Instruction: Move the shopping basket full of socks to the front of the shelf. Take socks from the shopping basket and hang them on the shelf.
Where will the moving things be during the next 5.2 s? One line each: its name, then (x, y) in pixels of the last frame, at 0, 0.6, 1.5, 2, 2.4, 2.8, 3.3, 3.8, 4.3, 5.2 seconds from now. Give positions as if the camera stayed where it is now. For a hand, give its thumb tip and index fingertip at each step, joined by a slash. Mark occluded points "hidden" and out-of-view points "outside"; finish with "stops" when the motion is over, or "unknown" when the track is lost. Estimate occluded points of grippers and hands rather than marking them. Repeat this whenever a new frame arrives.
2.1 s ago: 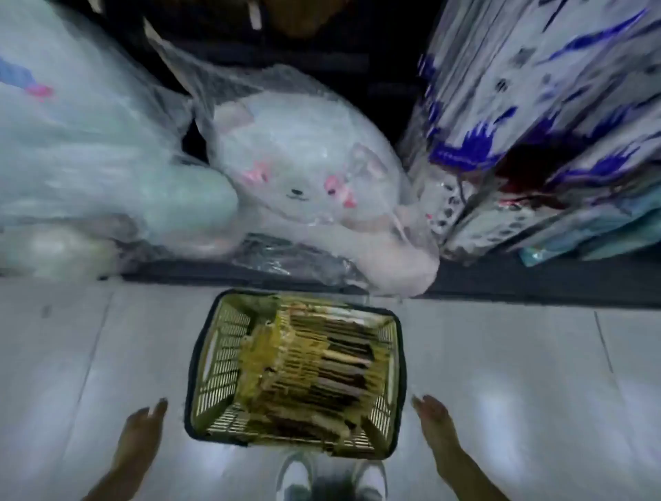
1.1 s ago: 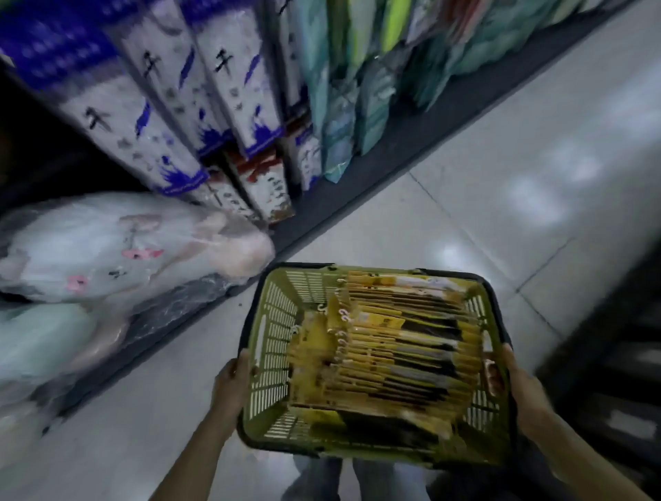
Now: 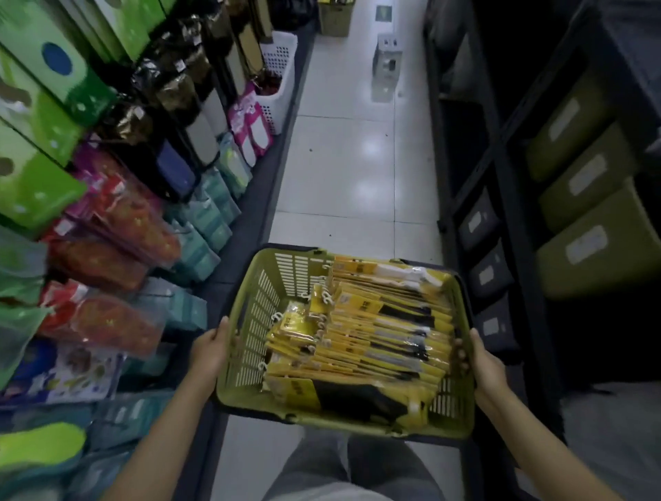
green shopping basket: (347, 343) (358, 103) outside outside outside outside outside outside (333, 41) (334, 41)
left hand: (226, 317)/(240, 340) (273, 94)/(285, 114) outside outside outside outside outside (326, 7)/(334, 12) (330, 56)/(335, 59) (333, 43)/(330, 55)
right hand: (468, 332)/(451, 347) (439, 107)/(429, 119) outside outside outside outside outside outside (327, 24)/(332, 29) (343, 39)/(335, 46)

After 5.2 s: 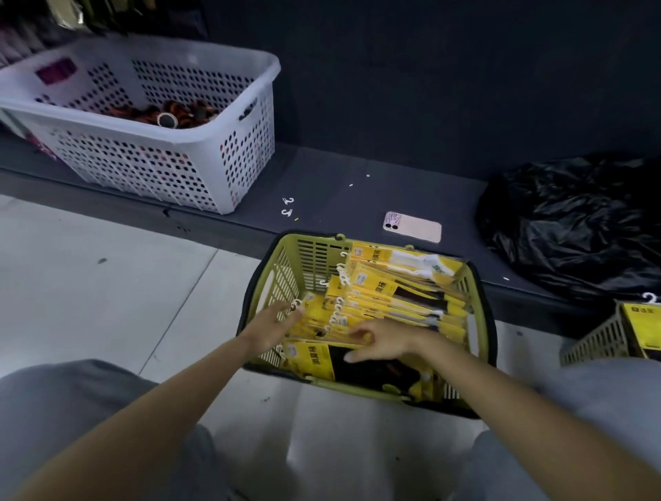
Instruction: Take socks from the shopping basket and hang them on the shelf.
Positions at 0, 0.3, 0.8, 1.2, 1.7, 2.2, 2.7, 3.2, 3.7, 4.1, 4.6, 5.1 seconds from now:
yellow pack of black socks with red logo: (356, 367) (357, 371) (386, 271) (421, 249) (433, 223) (420, 44) outside outside outside outside outside hidden
yellow pack of white socks with green logo: hidden hidden (336, 273) (358, 253) (381, 232) (349, 118) outside outside outside outside outside outside
yellow pack of white socks: hidden hidden hidden hidden hidden hidden hidden hidden hidden hidden outside (123, 7)
left hand: (305, 307)/(293, 306) (301, 312)/(283, 312) (341, 262)/(308, 255) (392, 250)/(374, 220) (404, 246)/(397, 224) (358, 82)/(366, 91) outside outside outside outside outside outside
right hand: (343, 356)/(345, 334) (359, 355)/(362, 328) (386, 267)/(384, 268) (406, 262)/(422, 228) (414, 224)/(421, 218) (417, 85)/(422, 85) outside outside outside outside outside outside

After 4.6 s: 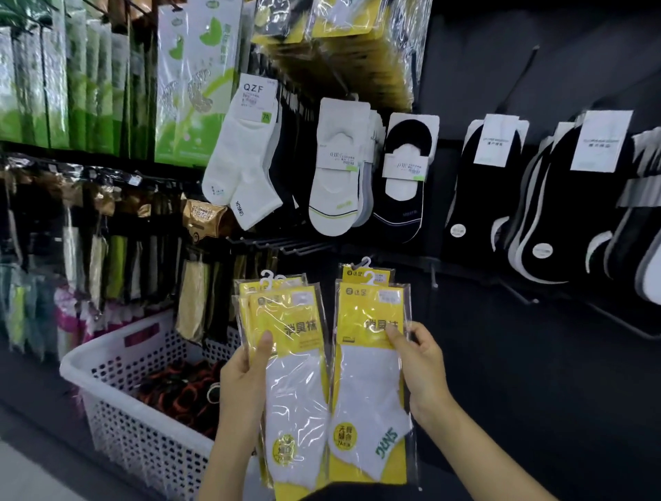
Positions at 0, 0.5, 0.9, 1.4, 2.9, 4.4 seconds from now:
yellow pack of white socks with green logo: (370, 384) (360, 344) (358, 314) (370, 291) hidden hidden
yellow pack of white socks: (290, 390) (260, 386) (291, 397) (343, 415) (360, 325) hidden
yellow pack of black socks with red logo: hidden hidden hidden hidden (298, 391) (359, 336)
yellow pack of white socks: hidden hidden (243, 311) (297, 318) (255, 315) (265, 364)
left hand: (270, 334)/(280, 347) (231, 336)/(240, 343) (275, 338)/(274, 335) (337, 352)/(324, 338) (272, 333)/(271, 323) (242, 334)/(252, 327)
right hand: (385, 326)/(385, 330) (373, 304)/(374, 316) (385, 320)/(374, 323) (360, 343)/(365, 328) (385, 311)/(384, 313) (374, 290)/(376, 300)

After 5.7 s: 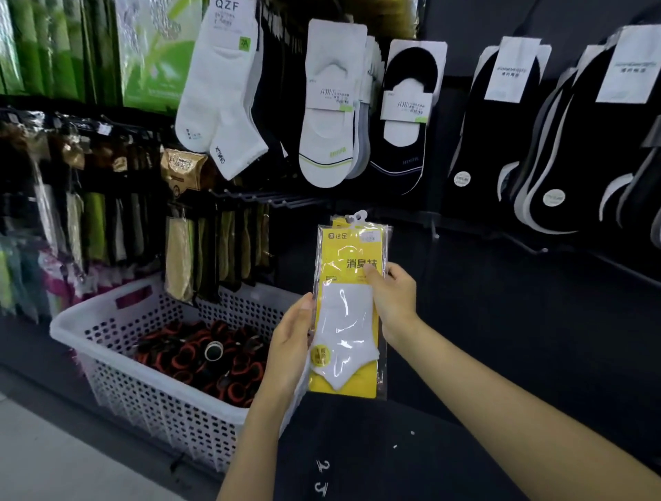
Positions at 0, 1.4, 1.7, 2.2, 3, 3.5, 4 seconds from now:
yellow pack of black socks: hidden hidden hidden outside (434, 419) (368, 330) (349, 292)
yellow pack of black socks: hidden hidden hidden hidden (386, 365) (297, 348) (262, 333)
yellow pack of grey socks: hidden hidden hidden hidden (356, 367) (251, 285) (225, 290)
left hand: (310, 303)/(324, 295) outside outside outside (428, 387)/(395, 350) (271, 291)/(251, 328) (242, 290)/(256, 297)
right hand: (365, 265)/(364, 272) outside outside outside (452, 367)/(459, 350) (390, 283)/(386, 287) (365, 259)/(367, 266)

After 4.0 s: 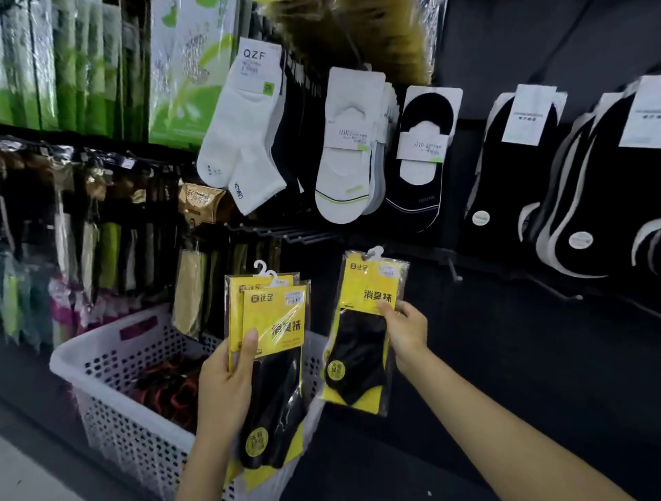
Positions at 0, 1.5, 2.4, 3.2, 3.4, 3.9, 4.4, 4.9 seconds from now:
yellow pack of black socks: (274, 380) (360, 359) (381, 315) hidden hidden hidden hidden hidden
yellow pack of grey socks: (236, 331) (268, 368) (323, 389) (364, 350) (365, 336) (356, 325) stops
left hand: (254, 331)/(268, 338) (247, 328)/(240, 373) (307, 336)/(325, 355) (327, 349)/(338, 338) (334, 371)/(334, 357) outside outside outside
right hand: (380, 298)/(383, 305) (384, 294)/(377, 296) (352, 327)/(345, 332) (382, 302)/(380, 311) (384, 309)/(384, 324) outside outside outside

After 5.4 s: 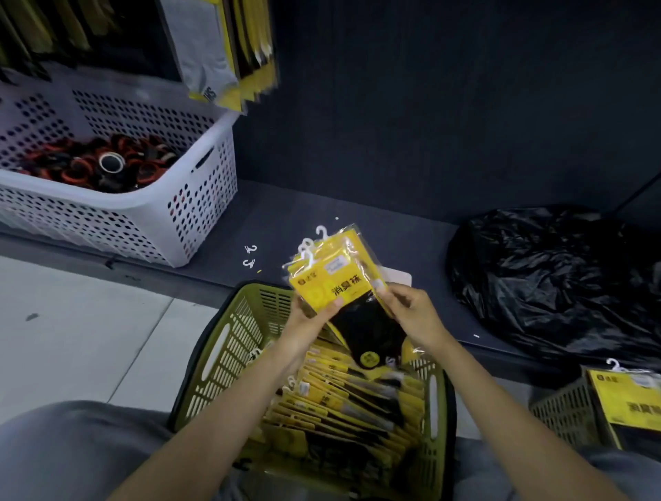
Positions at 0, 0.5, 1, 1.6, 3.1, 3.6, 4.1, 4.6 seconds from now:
yellow pack of black socks with white letters: (353, 305) (344, 354) (286, 210) (180, 60) hidden hidden hidden hidden
yellow pack of dark grey socks: hidden hidden hidden outside (129, 67) (174, 39) outside outside
yellow pack of white socks with green logo: hidden hidden hidden hidden (20, 51) outside (23, 60) (102, 76)
remaining yellow sock packs: hidden hidden (241, 76) outside outside outside outside outside
left hand: (345, 301)/(314, 285) (337, 346)/(327, 312) (274, 168)/(263, 125) outside outside outside outside outside
right hand: (375, 286)/(369, 302) (349, 337)/(352, 322) (300, 158)/(319, 156) outside outside outside outside/(233, 5) outside

